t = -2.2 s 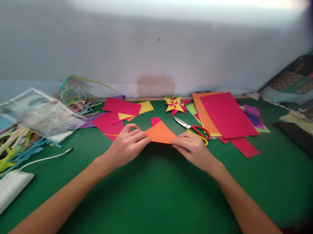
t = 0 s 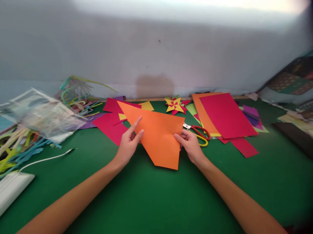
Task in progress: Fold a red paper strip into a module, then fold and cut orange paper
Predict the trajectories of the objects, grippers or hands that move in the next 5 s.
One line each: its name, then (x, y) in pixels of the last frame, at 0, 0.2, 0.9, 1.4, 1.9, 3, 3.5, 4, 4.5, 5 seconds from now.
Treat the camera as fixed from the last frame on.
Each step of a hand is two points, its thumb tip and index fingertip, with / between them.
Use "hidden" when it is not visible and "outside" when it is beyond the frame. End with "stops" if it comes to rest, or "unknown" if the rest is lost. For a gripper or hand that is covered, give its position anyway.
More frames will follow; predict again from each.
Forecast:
orange paper sheet: (156, 131) (158, 129) (144, 124) (146, 123) (158, 128) (139, 84) (141, 89) (135, 90) (138, 92) (139, 92)
scissors with red and yellow handles: (189, 127) (189, 127) (190, 128) (190, 121) (187, 127) (168, 139) (165, 147) (164, 149) stops
left hand: (144, 131)/(137, 117) (154, 141)/(153, 127) (145, 135)/(140, 121) (144, 134)/(140, 120) (153, 141)/(148, 125) (144, 105)/(130, 82) (146, 112)/(132, 86) (151, 119)/(136, 92) stops
right hand: (174, 134)/(172, 132) (176, 133)/(174, 132) (194, 134)/(196, 132) (193, 129)/(194, 123) (176, 133)/(181, 134) (170, 140)/(158, 152) (163, 151)/(160, 161) (161, 154)/(161, 163) stops

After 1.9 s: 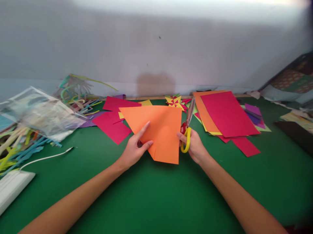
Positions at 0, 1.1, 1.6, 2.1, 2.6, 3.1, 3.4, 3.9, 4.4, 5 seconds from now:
orange paper sheet: (157, 127) (138, 82) (140, 87) (134, 87) (137, 90) stops
scissors with red and yellow handles: (187, 125) (168, 138) (165, 146) (164, 148) stops
left hand: (153, 140)/(148, 123) (143, 103)/(129, 80) (146, 110)/(131, 84) (151, 118)/(135, 90) stops
right hand: (176, 132)/(181, 133) (170, 139)/(158, 151) (163, 150)/(160, 160) (160, 154)/(161, 162) stops

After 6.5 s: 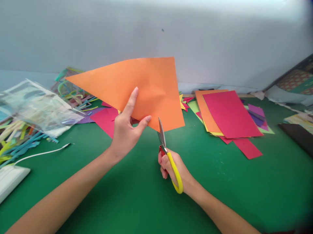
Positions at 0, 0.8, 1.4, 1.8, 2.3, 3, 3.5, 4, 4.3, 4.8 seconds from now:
orange paper sheet: (140, 86) (141, 86) (141, 86) (141, 86) (140, 85) (141, 85) (141, 85) (144, 89) (147, 92) (149, 95)
left hand: (151, 117)/(136, 89) (151, 118)/(136, 87) (151, 117)/(137, 88) (152, 118)/(137, 88) (153, 118)/(137, 88) (153, 118)/(137, 88) (152, 118)/(136, 88) (154, 119)/(139, 89) (155, 123)/(143, 92) (157, 126)/(145, 97)
right hand: (161, 155)/(160, 162) (159, 156)/(161, 163) (159, 156)/(162, 164) (158, 156)/(163, 164) (157, 157)/(164, 165) (156, 159)/(165, 165) (157, 158)/(164, 165) (160, 155)/(161, 164) (161, 154)/(160, 163) (162, 152)/(158, 162)

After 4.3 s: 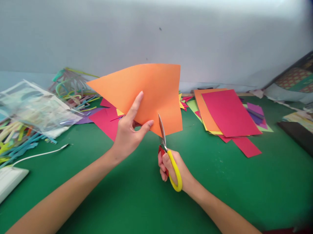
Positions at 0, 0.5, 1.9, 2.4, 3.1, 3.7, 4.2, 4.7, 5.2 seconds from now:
orange paper sheet: (146, 92) (148, 95) (154, 101) stops
left hand: (155, 123)/(142, 92) (156, 126)/(144, 97) (158, 129)/(149, 100) (159, 130)/(149, 103) (159, 130)/(149, 102) (160, 131)/(149, 102) (160, 131)/(149, 101) (161, 130)/(149, 101) (160, 130)/(154, 104)

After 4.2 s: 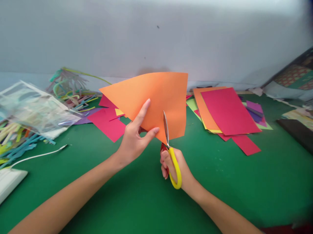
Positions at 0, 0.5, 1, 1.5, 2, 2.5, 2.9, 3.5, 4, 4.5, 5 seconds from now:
orange paper sheet: (154, 100) (154, 100) (154, 101) (154, 101) (156, 105) (159, 108) (161, 111) stops
left hand: (159, 130)/(148, 101) (160, 130)/(148, 101) (160, 130)/(153, 104) (159, 128)/(150, 103) (161, 131)/(154, 105) (163, 135)/(159, 108) (165, 137)/(161, 111) stops
right hand: (160, 151)/(162, 160) (160, 151)/(163, 160) (160, 152)/(164, 160) (164, 151)/(163, 160) (165, 149)/(163, 158) (168, 145)/(162, 155) (168, 144)/(164, 155) (167, 145)/(166, 156) stops

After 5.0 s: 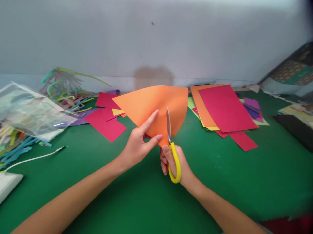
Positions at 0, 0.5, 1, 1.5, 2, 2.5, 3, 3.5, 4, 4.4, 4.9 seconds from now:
orange paper sheet: (156, 109) (156, 108) (157, 110) (161, 114) (163, 117) (166, 120) (161, 116) (156, 115) stops
scissors with red and yellow handles: (170, 140) (169, 140) (171, 138) (175, 137) (177, 136) stops
left hand: (162, 136)/(157, 111) (162, 136)/(157, 111) (163, 138)/(159, 113) (166, 142)/(163, 116) (166, 144)/(165, 118) (160, 135)/(166, 122) (165, 140)/(162, 115) stops
right hand: (163, 145)/(163, 156) (161, 145)/(163, 157) (169, 140)/(164, 155) (173, 138)/(164, 156) (175, 136)/(163, 149) (175, 136)/(167, 150) (174, 137)/(165, 151) (173, 137)/(165, 149) (173, 137)/(167, 153) stops

